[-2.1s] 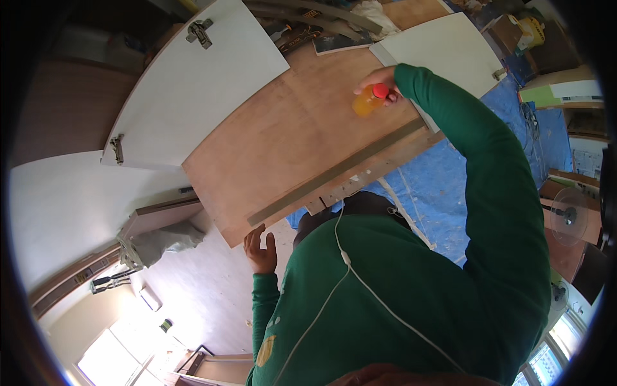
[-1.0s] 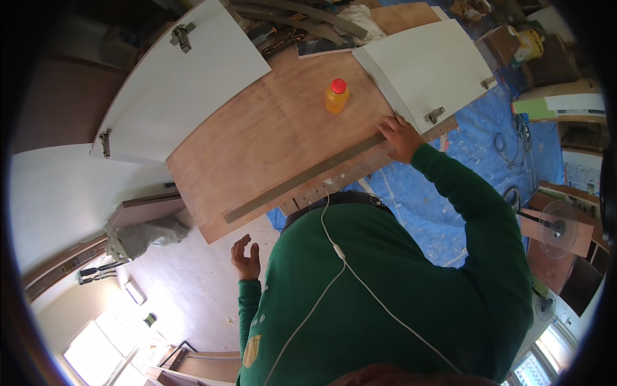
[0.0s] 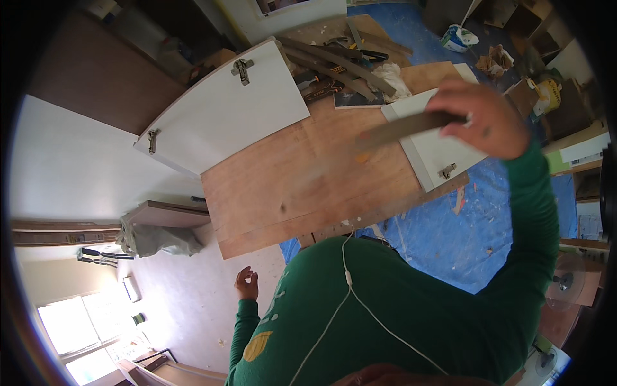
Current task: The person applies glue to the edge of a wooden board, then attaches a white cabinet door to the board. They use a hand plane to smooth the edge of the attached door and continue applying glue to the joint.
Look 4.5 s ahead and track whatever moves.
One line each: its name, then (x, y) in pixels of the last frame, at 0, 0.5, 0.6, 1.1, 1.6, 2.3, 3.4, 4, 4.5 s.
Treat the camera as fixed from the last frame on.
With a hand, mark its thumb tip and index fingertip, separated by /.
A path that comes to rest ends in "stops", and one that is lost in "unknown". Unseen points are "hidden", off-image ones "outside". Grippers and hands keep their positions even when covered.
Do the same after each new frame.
long brown edge-banding strip: (371, 138) outside outside (299, 15) (329, 59) hidden hidden hidden hidden
white cabinet door with hinges: (229, 111) (229, 111) (229, 111) (229, 111) (229, 111) (227, 118) (225, 173) (252, 206) (251, 194)
left hand: (254, 275)/(249, 268) (259, 299)/(254, 296) (263, 305)/(257, 302) (283, 316)/(276, 315) (277, 313)/(271, 312) (181, 204)/(182, 208) (142, 204)/(142, 209) (157, 248)/(158, 253) (210, 237)/(180, 217)
right hand: (451, 133)/(435, 109) outside outside (358, 41)/(363, 31) (369, 80)/(375, 72) (249, 65)/(244, 43) (257, 155)/(262, 131) (268, 193)/(270, 170) (257, 182)/(261, 161)

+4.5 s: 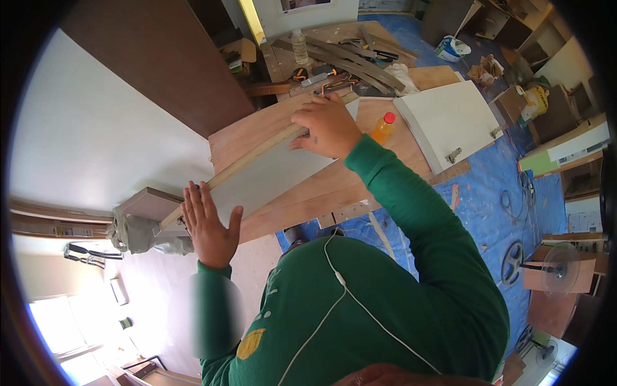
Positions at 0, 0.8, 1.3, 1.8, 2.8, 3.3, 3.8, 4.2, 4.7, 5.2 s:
white cabinet door with hinges: (270, 174) (250, 185) (263, 179) (257, 182) (267, 179) (260, 182) (259, 184) (258, 181) (263, 175) (273, 167)
left hand: (235, 207)/(204, 182) (283, 177)/(264, 138) (208, 220)/(172, 206) (170, 229)/(156, 220) (166, 222)/(168, 225) (159, 221)/(167, 220) (164, 224)/(164, 220) (160, 219)/(158, 219) (160, 205)/(161, 209) (251, 168)/(254, 147)
right hand: (295, 147)/(301, 127) (305, 139)/(293, 98) (308, 138)/(300, 112) (311, 140)/(302, 114) unknown

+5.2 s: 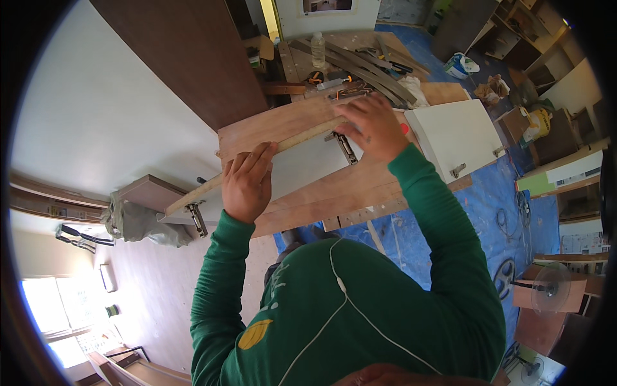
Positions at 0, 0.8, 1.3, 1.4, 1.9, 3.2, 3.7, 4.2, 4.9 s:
white cabinet door with hinges: (284, 166) (289, 168) (284, 169) (283, 169) (288, 167) (337, 171) (337, 171) (322, 166) (316, 167)
left hand: (267, 165)/(273, 144) (268, 168)/(273, 145) (262, 166)/(266, 149) (262, 166)/(265, 149) (271, 167)/(251, 160) (361, 189)/(369, 160) (408, 202)/(414, 170) (415, 209)/(422, 172) (265, 152)/(251, 122)
right hand: (339, 130)/(340, 109) (366, 104)/(365, 110) (371, 98)/(365, 105) (372, 97)/(366, 107) (380, 99)/(372, 101) (415, 185)/(416, 176) (426, 177)/(407, 166) (424, 182)/(410, 170) (434, 178)/(422, 171)

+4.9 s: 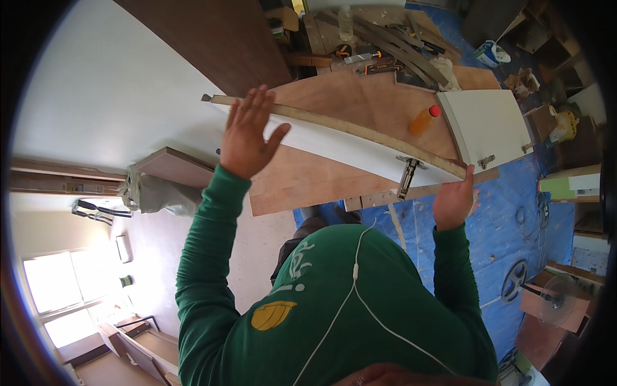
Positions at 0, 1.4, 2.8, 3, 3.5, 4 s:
white cabinet door with hinges: (342, 145) (277, 114) (343, 136) (340, 131) (340, 130) (346, 132)
reddish-brown wooden hand plane: (308, 60) (323, 63) (322, 95) (336, 99) (365, 110) (451, 143)
left hand: (287, 125)/(273, 93) (275, 118)/(258, 83) (250, 75)/(246, 83) (250, 70)/(247, 80) (238, 79)/(240, 74) (242, 73)/(240, 81)
right hand: (465, 168)/(453, 159) (346, 70)/(346, 66) (344, 119)/(353, 90) (359, 125)/(365, 93) (392, 135)/(396, 104) (470, 173)/(477, 144)

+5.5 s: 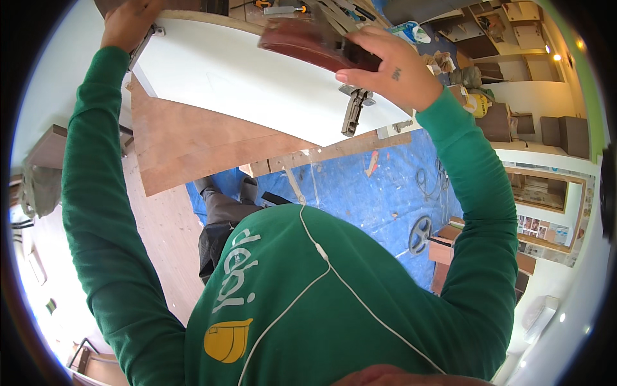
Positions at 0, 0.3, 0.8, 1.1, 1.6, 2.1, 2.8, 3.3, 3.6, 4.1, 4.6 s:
white cabinet door with hinges: (258, 82) (265, 79) (263, 82) (263, 75) (263, 78) (264, 76) (265, 74) (267, 76) (263, 85) (275, 88) (286, 86)
reddish-brown wooden hand plane: (318, 46) (401, 95) (282, 32) (406, 90) (291, 33) (346, 56) (350, 51) (459, 133) (440, 133) (448, 113) (394, 21)
left hand: (148, 10)/(150, 7) (156, 6)/(155, 6) (153, 9)/(158, 6) (160, 0)/(159, 5) (155, 7)/(155, 7) (158, 3)/(159, 6) outside/(158, 7) outside/(158, 8) (167, 4)/(149, 22) (238, 21)/(220, 26) (324, 45)/(315, 41)
right hand: (343, 76)/(346, 44) (411, 125)/(414, 98) (307, 61)/(313, 29) (414, 119)/(417, 94) (315, 64)/(321, 32) (364, 88)/(366, 57) (368, 82)/(372, 52) (455, 148)/(457, 136) (447, 147)/(428, 131) (462, 124)/(434, 100) (372, 42)/(395, 25)

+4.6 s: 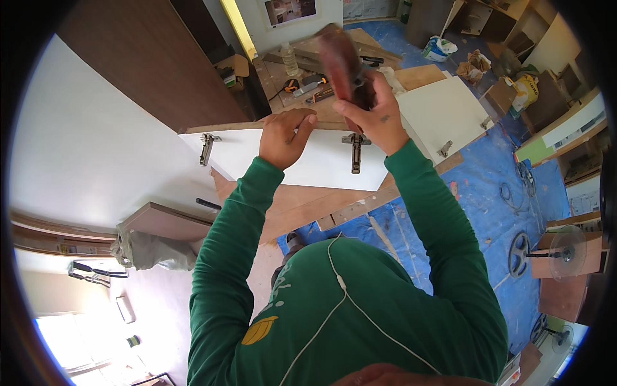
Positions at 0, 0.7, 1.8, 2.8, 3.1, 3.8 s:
white cabinet door with hinges: (304, 157) (306, 155) (307, 154) (312, 153) (316, 154) (281, 147)
reddish-brown wooden hand plane: (347, 75) (325, 73) (321, 77) (318, 86) (314, 90) (342, 75)
left hand: (314, 119)/(312, 118) (318, 104)/(324, 99) (320, 100)/(328, 96) (309, 138)/(302, 112) (328, 120)/(325, 103) (335, 99)/(336, 90)
right hand: (338, 103)/(353, 77) (322, 111)/(347, 83) (323, 113)/(344, 81) (320, 122)/(344, 85) (327, 125)/(345, 87) (371, 84)/(354, 92)

